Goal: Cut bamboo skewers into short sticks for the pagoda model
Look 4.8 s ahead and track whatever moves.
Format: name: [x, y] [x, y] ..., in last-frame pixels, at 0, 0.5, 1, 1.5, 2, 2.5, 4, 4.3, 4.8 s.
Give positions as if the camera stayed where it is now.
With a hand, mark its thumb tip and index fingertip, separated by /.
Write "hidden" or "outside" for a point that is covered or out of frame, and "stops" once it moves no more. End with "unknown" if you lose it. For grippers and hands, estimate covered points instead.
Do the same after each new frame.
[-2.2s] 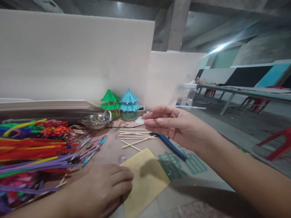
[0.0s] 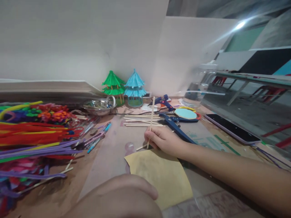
bamboo stick: [151, 122] [160, 115] [172, 131] [170, 134] [172, 151] [171, 133] [172, 146] [171, 108] [170, 117]
light blue paper circle: [186, 113] [186, 113] [186, 113] [186, 113] [186, 113] [186, 113] [186, 113] [186, 113] [179, 106]
right hand: [143, 133]/[151, 144] [148, 123]/[150, 133] [160, 155]/[159, 162] [159, 157]/[159, 164] [159, 162]/[158, 168] [160, 138]/[163, 146] [161, 159]/[162, 166] [172, 120]/[171, 128] [171, 130]/[170, 115]

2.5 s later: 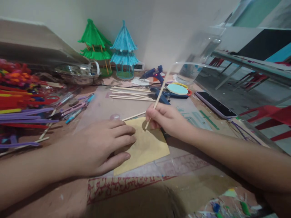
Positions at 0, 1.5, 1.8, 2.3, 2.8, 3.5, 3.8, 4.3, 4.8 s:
yellow sandpaper sheet: [142, 145] [136, 142] [141, 139] stops
bamboo stick: [156, 103] [156, 117] [160, 75] [158, 92] [171, 74] hidden outside [173, 68] [180, 65]
dark blue cutting pliers: [163, 99] [163, 99] [163, 99] [163, 99] [182, 108] hidden hidden hidden hidden
light blue paper circle: [177, 89] [177, 89] [177, 89] [170, 79] [177, 85] [177, 85] [177, 85] [177, 85] hidden
left hand: [129, 153]/[135, 145] [125, 150]/[134, 143] [124, 148]/[133, 143] [123, 147]/[133, 142] [122, 148]/[132, 142] [209, 110]/[188, 77] [169, 52]/[164, 57] [149, 18]/[152, 37] [180, 62]/[176, 67]
right hand: [145, 109]/[147, 118] [143, 129]/[144, 135] [160, 91]/[158, 100] [158, 105]/[159, 90] [166, 95]/[167, 91] [234, 0]/[193, 31] [218, 15]/[192, 33] [161, 85]/[163, 104] [161, 85]/[154, 85]

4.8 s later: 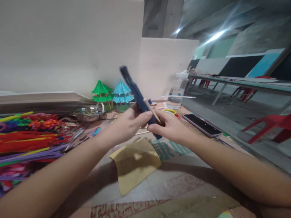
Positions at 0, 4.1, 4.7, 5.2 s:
bamboo stick: [153, 112] [180, 125] [157, 125] [151, 128]
dark blue cutting pliers: [140, 102] hidden [172, 127] [172, 127]
left hand: [151, 112]/[152, 112] [132, 166]/[138, 161] [133, 167]/[139, 161] [133, 168]/[139, 163]
right hand: [142, 126]/[142, 122] [147, 123]/[146, 129] [144, 143]/[148, 149] [142, 145]/[143, 151]

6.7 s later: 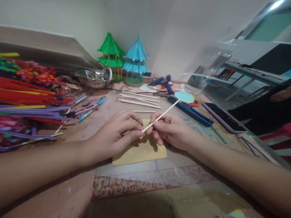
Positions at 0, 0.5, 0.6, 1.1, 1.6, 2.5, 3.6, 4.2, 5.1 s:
bamboo stick: [161, 116] [163, 115] [162, 116] [165, 112] [186, 111] stops
bamboo stick: [141, 111] [141, 111] [141, 111] [141, 111] [141, 111] [171, 100] [151, 113] [164, 117] [151, 115]
left hand: [143, 132]/[141, 138] [141, 131]/[141, 138] [140, 129]/[141, 138] [143, 135]/[143, 137] [140, 136]/[143, 140] [140, 137]/[144, 141] [137, 136]/[142, 142] [143, 138]/[144, 139] [132, 126]/[131, 134]
right hand: [153, 123]/[152, 123] [154, 124]/[152, 124] [154, 123]/[153, 123] [157, 118]/[154, 119] [183, 98]/[171, 99] [162, 110]/[162, 113] [146, 130]/[145, 134] [157, 123]/[154, 125] [168, 101]/[163, 100]

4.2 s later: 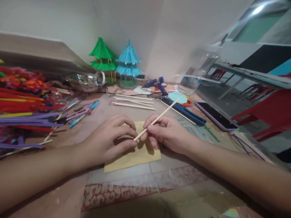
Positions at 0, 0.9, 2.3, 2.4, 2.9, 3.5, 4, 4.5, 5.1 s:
bamboo stick: [156, 120] [143, 118] [156, 110] [155, 118] [154, 117] [166, 106] [164, 111] [161, 111] [155, 108]
left hand: [136, 142]/[137, 143] [123, 130]/[123, 139] [135, 154]/[144, 146] [135, 154]/[144, 146] [134, 153]/[143, 146] [135, 153]/[144, 144] stops
right hand: [147, 127]/[146, 128] [160, 104]/[156, 103] [144, 131]/[143, 137] [142, 133]/[141, 139] [141, 132]/[140, 138] [149, 113]/[150, 121] [158, 117]/[158, 116] [151, 112]/[151, 120] [143, 128]/[144, 134]

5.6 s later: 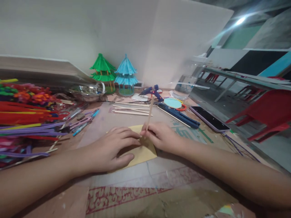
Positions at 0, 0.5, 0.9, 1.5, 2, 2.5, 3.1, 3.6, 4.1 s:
bamboo stick: [149, 116] [150, 111] [168, 135] [169, 124] hidden hidden hidden [172, 120] [172, 120]
bamboo stick: [132, 113] [132, 113] [132, 113] [132, 113] [132, 113] [132, 113] [140, 126] [155, 114] [160, 126]
left hand: [133, 155]/[142, 148] [133, 155]/[142, 147] [132, 154]/[141, 147] [132, 155]/[140, 147] [132, 154]/[141, 146] [131, 155]/[140, 146] [130, 156]/[141, 147] [129, 139]/[134, 138] [133, 145]/[132, 148]
right hand: [140, 136]/[141, 142] [141, 131]/[142, 135] [147, 123]/[143, 124] [156, 110]/[153, 110] [149, 119]/[148, 118] [149, 119]/[147, 118] [152, 118]/[151, 118] [142, 131]/[143, 129] [135, 144]/[134, 145]

